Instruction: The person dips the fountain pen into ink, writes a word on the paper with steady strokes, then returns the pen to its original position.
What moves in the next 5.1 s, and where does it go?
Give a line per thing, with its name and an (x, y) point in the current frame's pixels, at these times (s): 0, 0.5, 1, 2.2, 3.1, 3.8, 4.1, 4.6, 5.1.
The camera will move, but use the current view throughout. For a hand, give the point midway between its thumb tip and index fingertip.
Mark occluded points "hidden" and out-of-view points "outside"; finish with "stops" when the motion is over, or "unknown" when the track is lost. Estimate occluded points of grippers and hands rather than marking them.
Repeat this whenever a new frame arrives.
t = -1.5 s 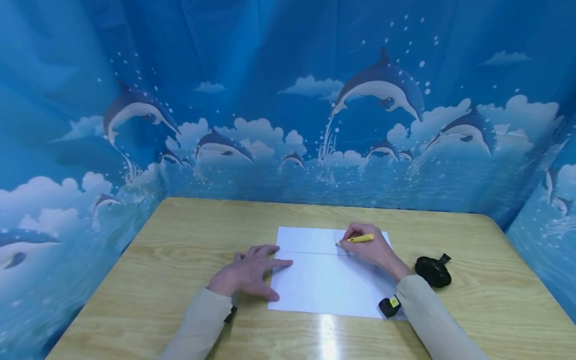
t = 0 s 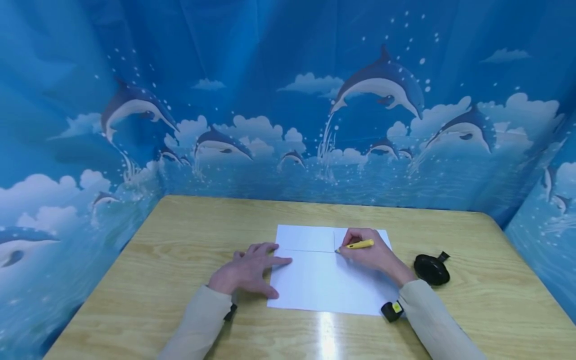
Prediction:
yellow fountain pen: (357, 245) (357, 248) (356, 252) (348, 262) (338, 271) (329, 276) (325, 278) (320, 280) (341, 265)
right hand: (341, 251) (341, 254) (339, 259) (331, 272) (320, 282) (312, 291) (308, 293) (302, 296) (319, 273)

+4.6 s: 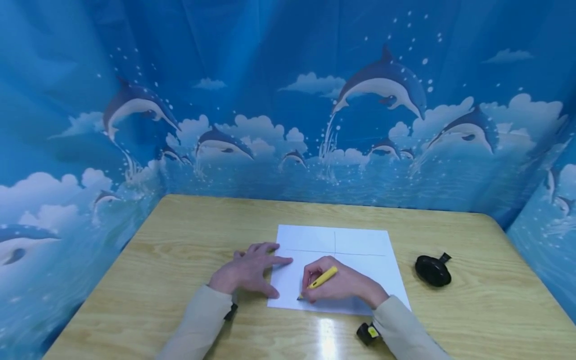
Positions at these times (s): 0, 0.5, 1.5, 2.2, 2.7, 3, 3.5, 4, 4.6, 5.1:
yellow fountain pen: (320, 280) (342, 266) (361, 252) (360, 253) (359, 252) (359, 252) (360, 252) stops
right hand: (303, 296) (320, 273) (343, 253) (342, 253) (342, 254) (342, 253) (342, 253) (342, 254) (344, 256) (345, 258)

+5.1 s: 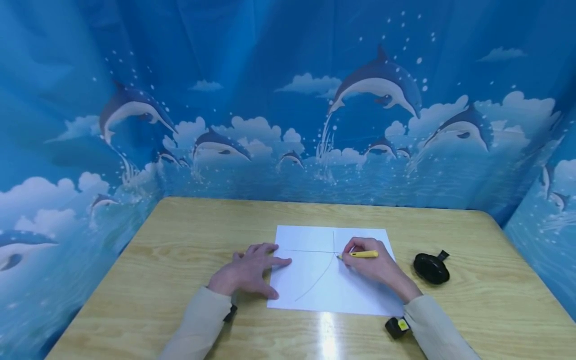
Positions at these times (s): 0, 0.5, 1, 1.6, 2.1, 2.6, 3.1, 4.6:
yellow fountain pen: (361, 255) (362, 258) (366, 261) (368, 263) (371, 267) (374, 271) (378, 275) (391, 286)
right hand: (343, 258) (345, 261) (348, 265) (350, 268) (351, 271) (354, 276) (358, 281) (368, 295)

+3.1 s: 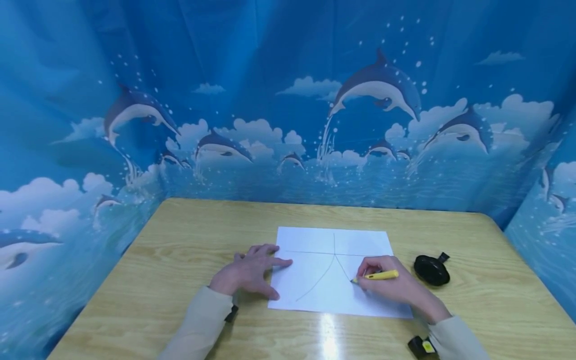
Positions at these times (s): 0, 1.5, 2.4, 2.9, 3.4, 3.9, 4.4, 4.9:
yellow fountain pen: (378, 276) (390, 287) (394, 289) (396, 287) (407, 268) (413, 262) (419, 249) (457, 262)
right hand: (358, 282) (368, 295) (372, 299) (372, 292) (383, 262) (402, 255) (419, 256) (454, 261)

